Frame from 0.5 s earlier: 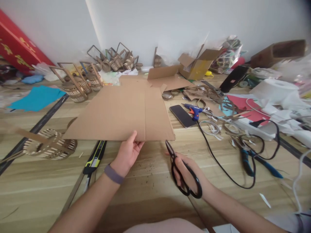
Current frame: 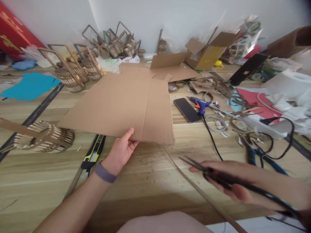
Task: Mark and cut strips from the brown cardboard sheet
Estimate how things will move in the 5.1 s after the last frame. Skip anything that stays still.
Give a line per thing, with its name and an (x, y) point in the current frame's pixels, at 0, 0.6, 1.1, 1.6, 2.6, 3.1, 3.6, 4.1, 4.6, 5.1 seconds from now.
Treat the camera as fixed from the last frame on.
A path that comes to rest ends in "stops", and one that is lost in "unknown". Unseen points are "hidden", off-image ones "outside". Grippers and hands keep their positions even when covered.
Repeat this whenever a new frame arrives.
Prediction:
black-handled scissors: (189, 159) (192, 149) (192, 150) (192, 151) (186, 151) (185, 152) (184, 152) (181, 153) (181, 152) (176, 153)

